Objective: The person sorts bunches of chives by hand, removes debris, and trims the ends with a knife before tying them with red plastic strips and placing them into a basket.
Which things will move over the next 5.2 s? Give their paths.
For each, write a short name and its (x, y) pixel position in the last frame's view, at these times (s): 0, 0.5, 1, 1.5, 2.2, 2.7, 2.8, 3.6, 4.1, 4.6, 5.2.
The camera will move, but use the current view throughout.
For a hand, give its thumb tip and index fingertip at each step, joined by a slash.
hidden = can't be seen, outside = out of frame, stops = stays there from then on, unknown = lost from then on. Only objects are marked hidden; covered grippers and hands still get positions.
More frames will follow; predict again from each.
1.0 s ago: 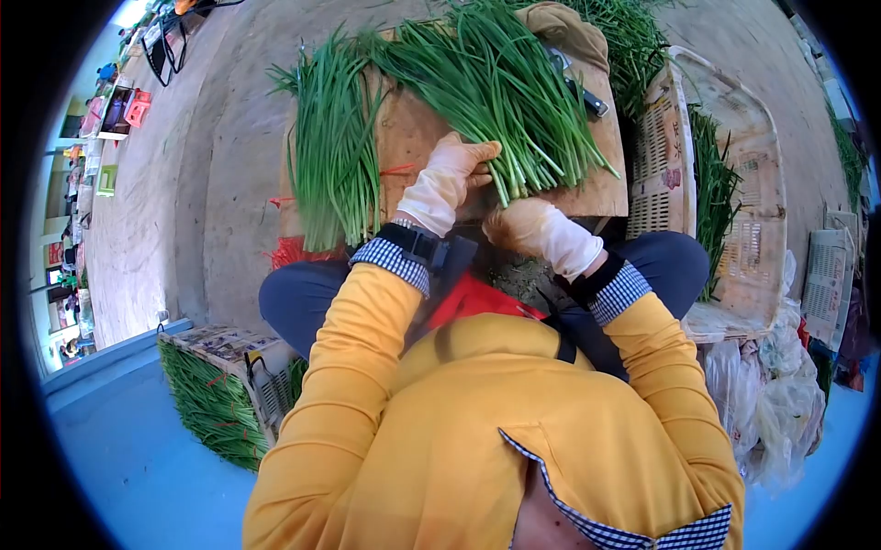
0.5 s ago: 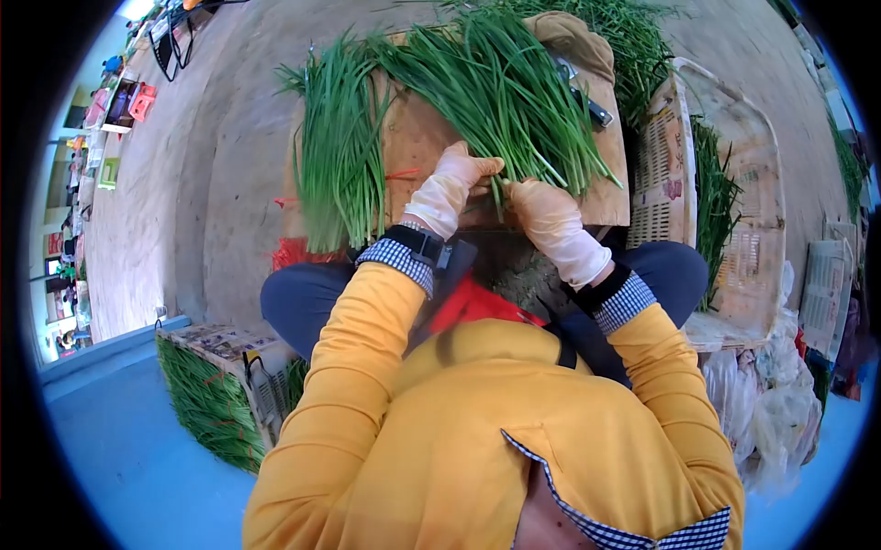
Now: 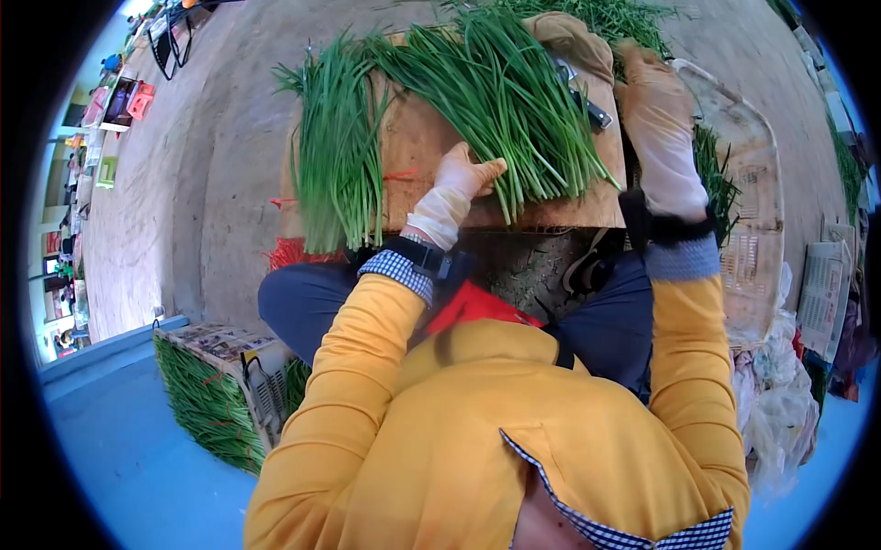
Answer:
large loose bunch of chives: (507, 110) (493, 99) (497, 103) (490, 89) (491, 100) (502, 101) (500, 101) (502, 106) (506, 100) (503, 104) (508, 108)
left hand: (505, 163)/(492, 149) (497, 170)/(495, 155) (513, 167)/(501, 152) (485, 140)/(498, 140) (514, 153)/(509, 146) (518, 155)/(507, 147) (522, 154)/(509, 145) (501, 140)/(469, 132) (487, 114)/(465, 93) (518, 120)/(493, 71) (505, 150)/(535, 121)
right hand: (597, 117)/(577, 107) (508, 152)/(506, 149) (544, 195)/(523, 175) (464, 136)/(481, 107) (536, 140)/(528, 135) (707, 102)/(695, 74) (642, 43)/(656, 28) (625, 79)/(633, 69) (557, 144)/(573, 114) (544, 174)/(548, 175) (580, 127)/(570, 110)

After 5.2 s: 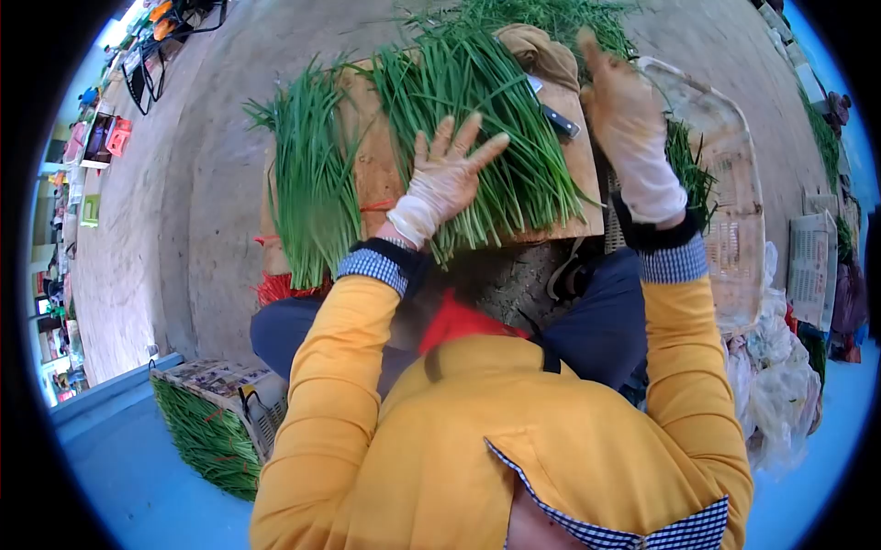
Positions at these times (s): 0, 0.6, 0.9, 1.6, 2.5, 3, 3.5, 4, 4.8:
left hand: (475, 172)/(502, 140) (464, 166)/(478, 160) (498, 135)/(532, 114) (477, 95)/(509, 81) (416, 179)/(428, 161) (483, 141)/(522, 110) (522, 163)/(564, 151) (487, 113)/(458, 55) (477, 182)/(496, 124)
right hand: (544, 147)/(534, 131) (542, 165)/(544, 154) (511, 179)/(513, 167) (546, 160)/(539, 142) (504, 209)/(501, 195) (579, 161)/(558, 150) (565, 204)/(548, 196) (590, 115)/(586, 99) (493, 201)/(489, 185)

